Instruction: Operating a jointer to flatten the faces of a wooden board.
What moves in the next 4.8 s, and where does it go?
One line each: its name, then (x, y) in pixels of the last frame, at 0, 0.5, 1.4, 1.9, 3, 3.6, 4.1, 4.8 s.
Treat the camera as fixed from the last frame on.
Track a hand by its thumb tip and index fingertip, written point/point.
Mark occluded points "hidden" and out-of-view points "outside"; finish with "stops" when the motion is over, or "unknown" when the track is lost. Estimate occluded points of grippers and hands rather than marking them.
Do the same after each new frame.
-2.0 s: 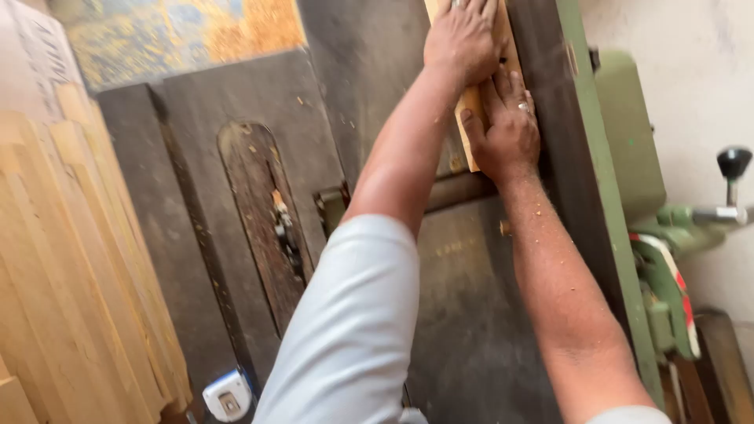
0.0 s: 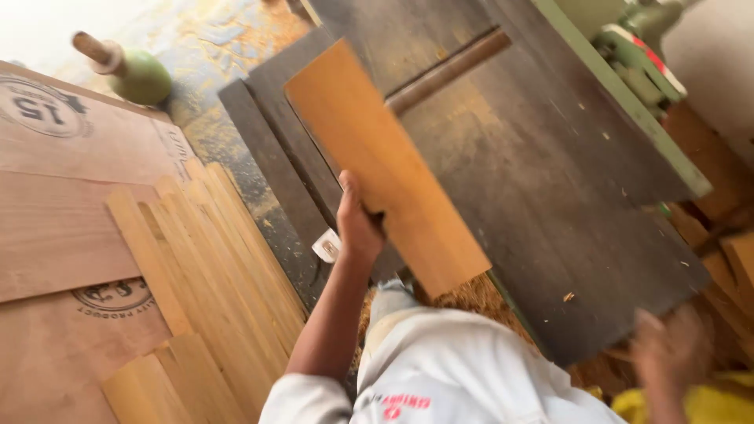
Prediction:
wooden board with a dark knot: (384, 168) (561, 214) (588, 192) (631, 276) (615, 228) (592, 150) (521, 55) outside
left hand: (343, 177)/(367, 164) (544, 192)/(545, 194) (571, 196)/(572, 180) (620, 272)/(643, 245) (607, 241)/(601, 218) (616, 146)/(569, 135) (542, 52)/(507, 50) outside
right hand: (639, 316)/(652, 325) (614, 342)/(650, 310) (614, 345)/(633, 305) (676, 375)/(694, 364) (706, 330)/(683, 307) (654, 248)/(677, 222) (580, 144)/(577, 114) (502, 19)/outside

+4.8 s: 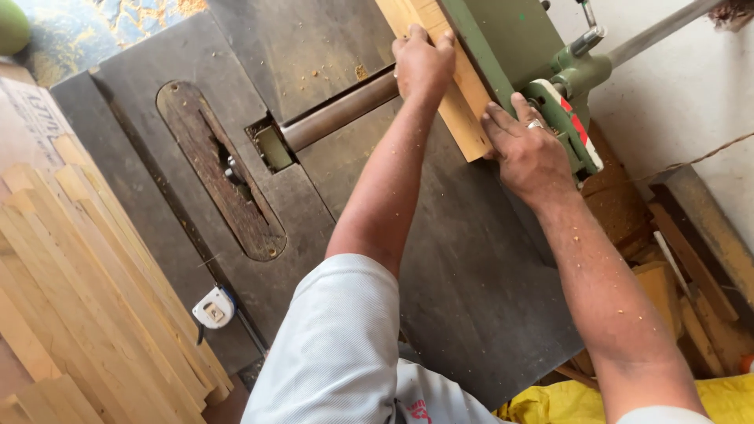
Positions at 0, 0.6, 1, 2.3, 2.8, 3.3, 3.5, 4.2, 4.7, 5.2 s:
wooden board with a dark knot: (442, 61) (408, 30) outside (446, 165) outside (587, 375) (576, 344) (593, 304) (564, 236) (544, 204)
left hand: (447, 32)/(423, 34) outside/(389, 3) outside (400, 152)/(428, 142) outside/(644, 422) (556, 383)/(534, 357) (578, 362)/(547, 340) (608, 296)/(575, 276) (577, 220)/(549, 211) (549, 178)/(522, 172)
right hand: (488, 148)/(484, 118) (453, 104)/(447, 75) (426, 57)/(418, 27) (571, 330)/(602, 307) outside outside outside/(651, 411) (647, 418)/(674, 399) (613, 350)/(621, 321) (589, 308)/(595, 275)

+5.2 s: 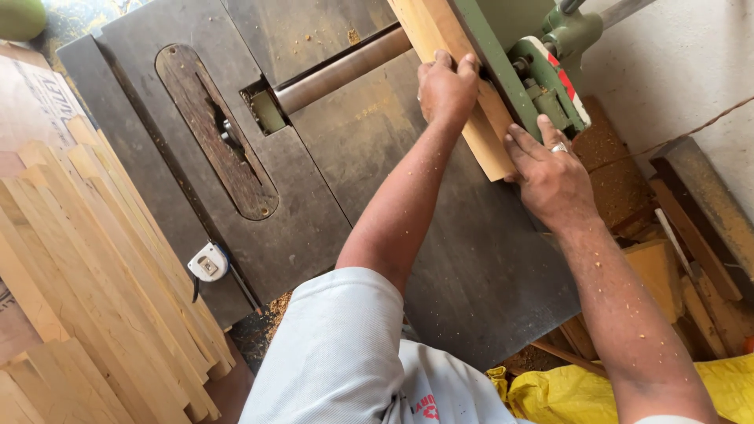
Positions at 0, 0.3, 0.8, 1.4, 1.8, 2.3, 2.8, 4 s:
wooden board with a dark knot: (462, 75) (437, 43) outside outside outside outside (418, 134) (539, 188)
left hand: (470, 56)/(450, 59) (443, 22)/(426, 28) outside outside outside outside (380, 112)/(411, 107) (553, 174)/(524, 169)
right hand: (505, 174)/(506, 135) (480, 134)/(478, 98) (432, 52)/(426, 14) outside outside (445, 33)/(445, 10) (558, 294)/(592, 283) (584, 295)/(599, 266)

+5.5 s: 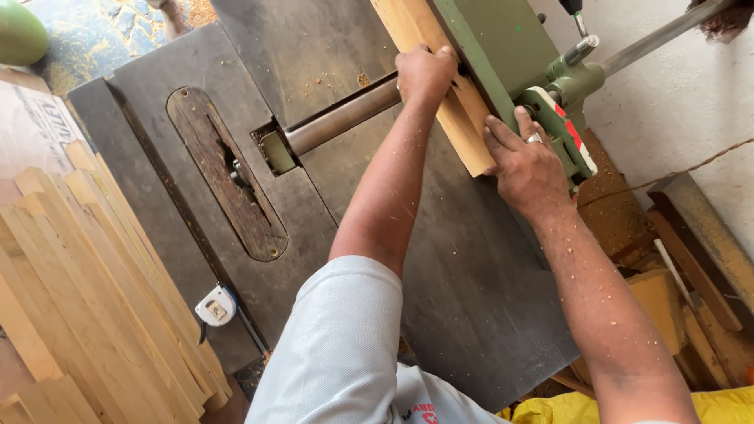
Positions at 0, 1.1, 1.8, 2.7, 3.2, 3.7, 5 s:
wooden board with a dark knot: (441, 73) outside outside (356, 183) (425, 311) (460, 357) (479, 357)
left hand: (445, 48)/(427, 52) outside outside (308, 181)/(344, 169) (383, 311)/(404, 294) (388, 356)/(393, 355) outside
right hand: (486, 166)/(486, 129) (432, 57)/(427, 13) (409, 20)/outside (525, 306)/(552, 283) outside/(527, 404) outside/(510, 416) outside/(521, 400)

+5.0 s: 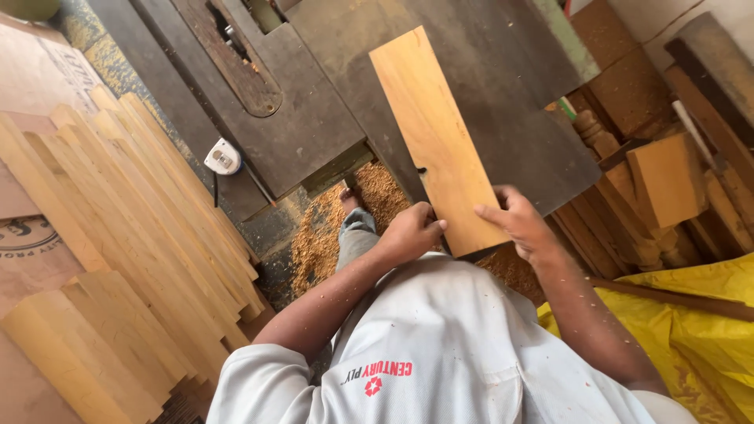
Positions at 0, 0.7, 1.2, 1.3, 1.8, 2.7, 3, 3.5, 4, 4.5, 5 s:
wooden board with a dark knot: (438, 144) (487, 50) outside outside outside outside outside outside (441, 33) (469, 120) (467, 129)
white and blue tape measure: (223, 158) (223, 158) (223, 158) (223, 158) (223, 158) hidden hidden hidden (271, 143) (433, 234) (306, 200)
left hand: (444, 223)/(437, 223) (531, 82)/(489, 68) outside outside outside (272, 111)/(242, 96) (282, 130)/(252, 118) (277, 132)/(252, 120) (279, 124)/(252, 109) (452, 252)/(437, 178) (343, 197)/(340, 195)
right hand: (479, 209)/(488, 193) (552, 148)/(544, 109) (507, 60)/(498, 20) (501, 49)/(492, 8) outside outside outside outside (491, 103)/(484, 95) (461, 226)/(459, 208) (492, 187)/(500, 182)

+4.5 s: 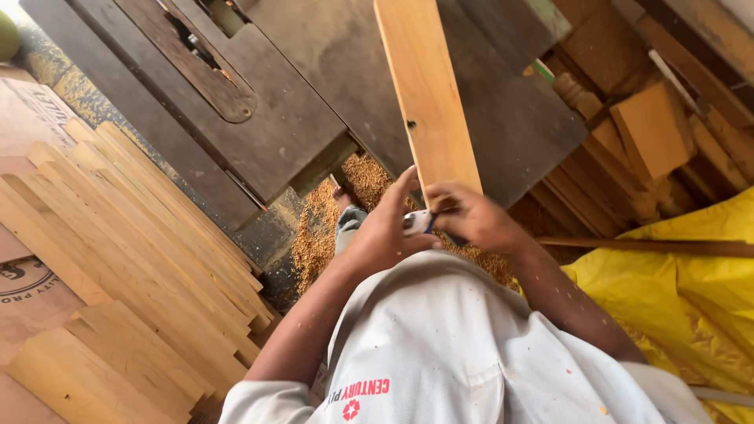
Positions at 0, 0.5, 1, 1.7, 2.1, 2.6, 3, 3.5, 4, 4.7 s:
wooden board with a dark knot: (431, 97) (436, 106) (435, 96) (460, 109) (512, 148) (562, 133) (510, 87) outside outside outside
white and blue tape measure: (416, 223) (284, 207) (291, 195) (215, 166) stops
left hand: (434, 240)/(406, 165) (317, 199)/(314, 197) (320, 185)/(313, 182) (432, 174)/(422, 153) (494, 180)/(540, 124) (530, 119)/(540, 118) (538, 99)/(495, 84) outside outside outside
right hand: (442, 211)/(437, 192) (471, 162)/(480, 156) (473, 163)/(487, 152) (471, 210)/(518, 153) (609, 240)/(550, 210) (578, 255)/(612, 230) (553, 185)/(583, 157) (507, 47)/(504, 26) outside outside

